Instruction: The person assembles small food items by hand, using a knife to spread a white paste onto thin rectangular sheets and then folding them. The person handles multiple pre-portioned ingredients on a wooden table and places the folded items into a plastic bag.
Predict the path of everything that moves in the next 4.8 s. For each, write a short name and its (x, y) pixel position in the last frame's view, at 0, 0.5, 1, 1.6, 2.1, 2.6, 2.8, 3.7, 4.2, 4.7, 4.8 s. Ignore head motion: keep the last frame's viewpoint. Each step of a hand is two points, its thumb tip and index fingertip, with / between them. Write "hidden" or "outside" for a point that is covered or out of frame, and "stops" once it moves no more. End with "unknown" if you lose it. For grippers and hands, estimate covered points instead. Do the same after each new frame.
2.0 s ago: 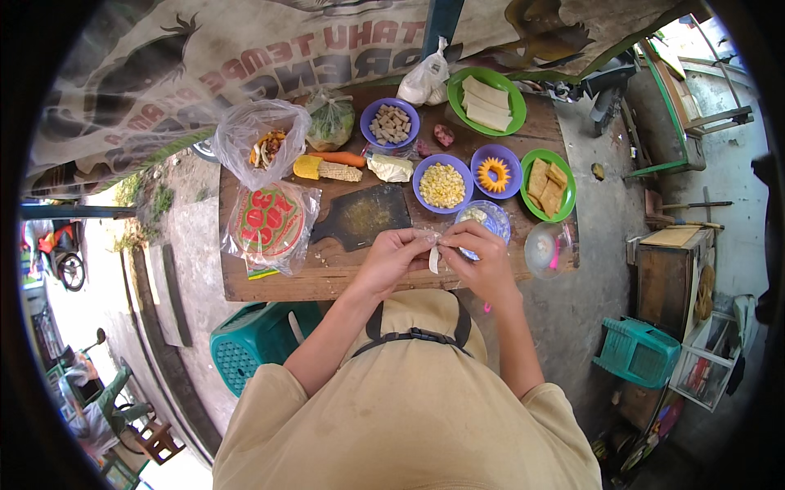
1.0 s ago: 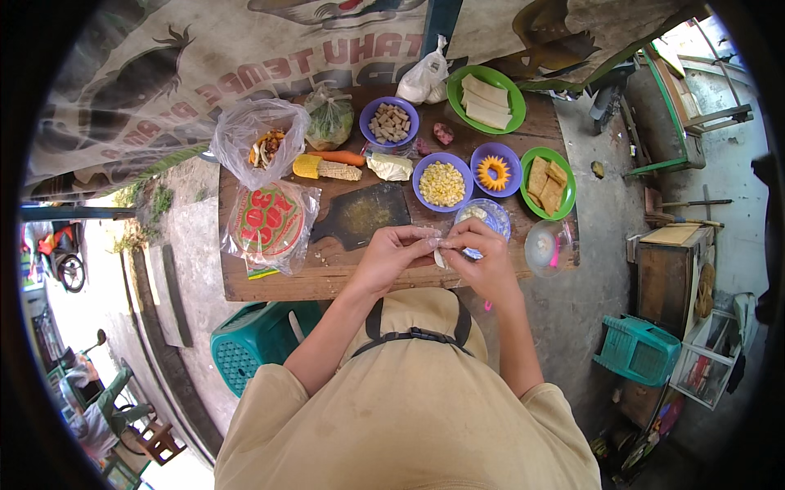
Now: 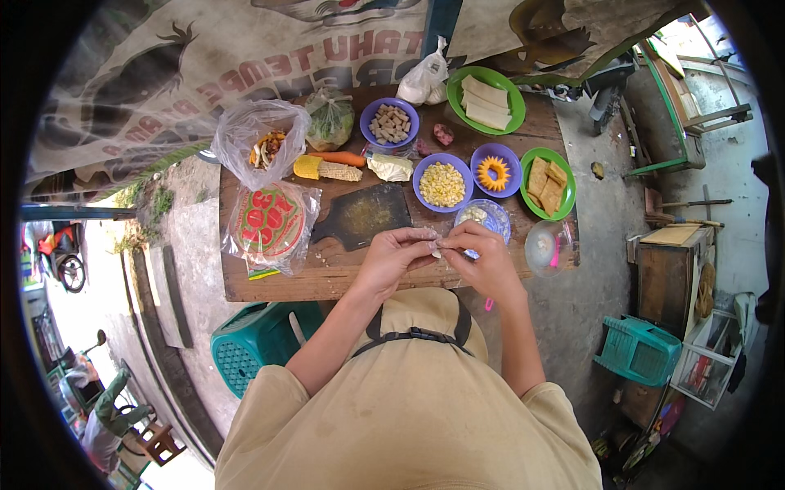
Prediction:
thin pale wrapper strip: (437, 249) (439, 234) (441, 240) (443, 241) (431, 249) (417, 237) stops
knife with pink handle: (491, 295) (491, 295) (491, 295) (491, 295) (491, 295) (498, 275) (496, 289) (532, 277) (495, 254) stops
left hand: (431, 243)/(434, 234) (439, 240)/(438, 225) (441, 246)/(442, 230) (440, 252)/(442, 232) (426, 249)/(430, 246) (411, 237)/(417, 239) stops
right hand: (447, 252)/(445, 243) (444, 235)/(442, 230) (448, 238)/(450, 225) (451, 243)/(462, 215) (442, 250)/(451, 232) (492, 285)/(499, 284) (491, 300)/(483, 307) (535, 292)/(530, 291) (501, 268)/(503, 265) (495, 266)/(493, 261) (498, 264)/(494, 261)

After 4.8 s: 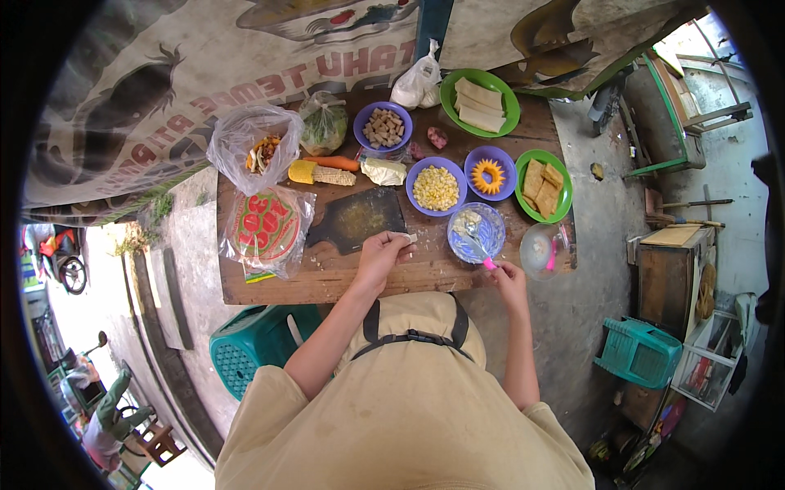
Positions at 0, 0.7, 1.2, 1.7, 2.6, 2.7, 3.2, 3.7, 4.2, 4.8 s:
knife with pink handle: (485, 257) (455, 262) (456, 266) (482, 263) (478, 257) (476, 255) (480, 261) (462, 270) (455, 272) (457, 264)
right hand: (493, 268)/(489, 264) (475, 272)/(477, 262) (477, 275)/(480, 266) (492, 269)/(492, 268) (485, 262)/(488, 263) (483, 262)/(485, 262) (495, 268)/(488, 267) (480, 272)/(482, 263) (476, 277)/(479, 267) (475, 267)/(479, 259)

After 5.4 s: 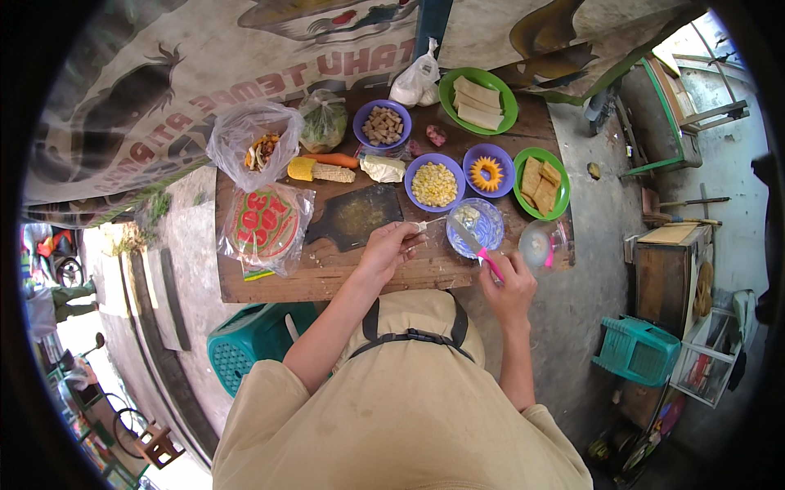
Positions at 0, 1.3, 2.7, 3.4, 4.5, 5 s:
thin pale wrapper strip: (421, 227) (404, 223) (417, 232) (428, 236) (428, 237) (421, 235)
knife with pink handle: (476, 247) (446, 259) (452, 267) (444, 265) (444, 264) (436, 257)
left hand: (413, 226)/(414, 228) (400, 221)/(412, 222) (408, 232)/(412, 234) (425, 238)/(428, 234) (422, 238)/(428, 232) (415, 239)/(419, 233)
right hand: (489, 264)/(493, 254) (456, 278)/(461, 262) (461, 278)/(462, 274) (435, 263)/(436, 239) (437, 262)/(434, 239) (443, 265)/(440, 239)

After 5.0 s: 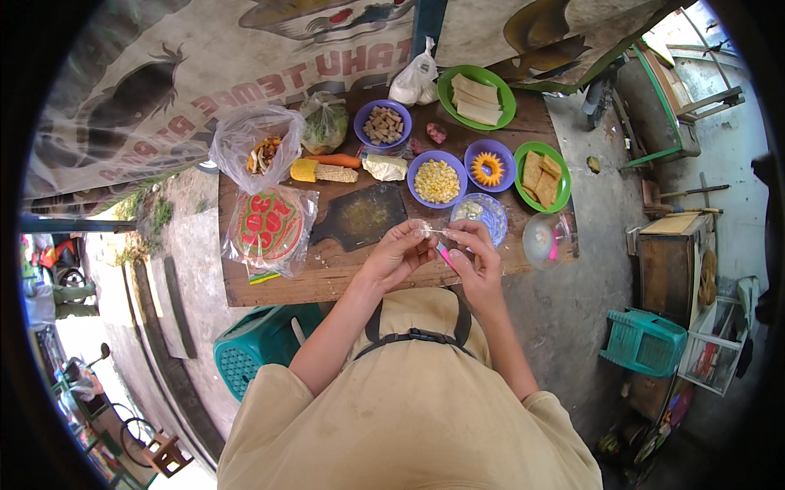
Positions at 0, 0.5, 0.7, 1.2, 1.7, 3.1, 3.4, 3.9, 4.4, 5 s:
thin pale wrapper strip: (426, 229) (429, 226) (430, 224) (408, 214) (379, 218) hidden hidden (348, 250) hidden hidden
knife with pink handle: (442, 250) (443, 250) (443, 248) (437, 236) (431, 233) (441, 248) stops
purple bowl of small rolled pieces: (383, 125) (383, 125) (383, 125) (383, 125) (383, 125) (383, 125) (383, 125) (383, 125) (384, 125) (388, 162)
left hand: (420, 233)/(424, 227) (422, 229)/(424, 225) (424, 227)/(424, 223) (409, 218)/(406, 211) (380, 222)/(374, 206) (347, 250)/(349, 250) (338, 251)/(337, 253) (349, 251)/(350, 255) (367, 140)/(363, 151) (359, 176)/(366, 183)
right hand: (449, 257)/(445, 231) (434, 262)/(432, 224) (437, 258)/(435, 221) (452, 228)/(454, 210) (390, 222)/(409, 205) (439, 290)/(441, 293) (440, 283)/(442, 288) (452, 283)/(451, 275) (445, 297)/(440, 310) (434, 246)/(432, 238)

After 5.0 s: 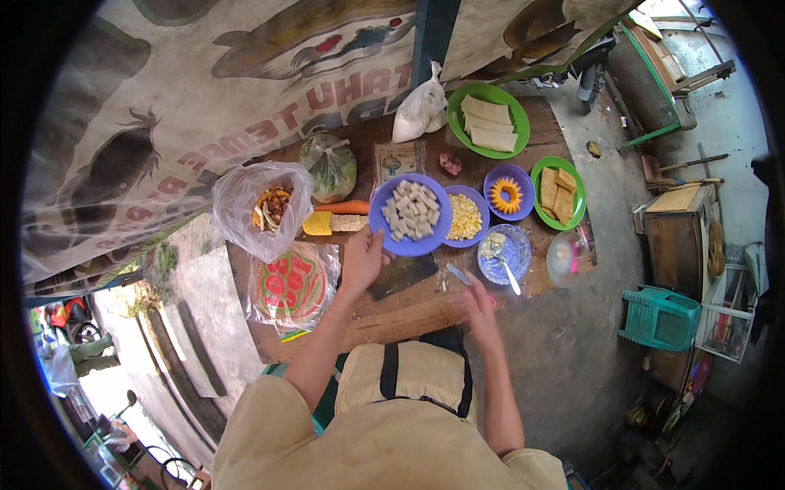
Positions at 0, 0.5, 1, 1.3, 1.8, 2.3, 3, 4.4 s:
purple bowl of small rolled pieces: (411, 214) (432, 272) (412, 283) (399, 281) (399, 281) (402, 279) (393, 163) (393, 166)
clear plastic packet of wrapper sheets: (399, 163) (399, 163) (399, 163) (399, 163) (399, 167) (393, 164) (383, 267) (406, 262)
left hand: (381, 230)/(388, 235) (393, 287)/(394, 274) (355, 266)/(360, 277) (381, 224)/(377, 226) (403, 193)/(400, 186) (376, 158)/(373, 153) (375, 277)/(373, 273) (410, 289)/(404, 283)
right hand: (467, 292)/(462, 279) (464, 269)/(455, 259) (441, 272)/(434, 268) (425, 269)/(429, 272) (430, 275)/(435, 278) (428, 272)/(435, 276) (414, 177)/(416, 187) (429, 289)/(431, 287)

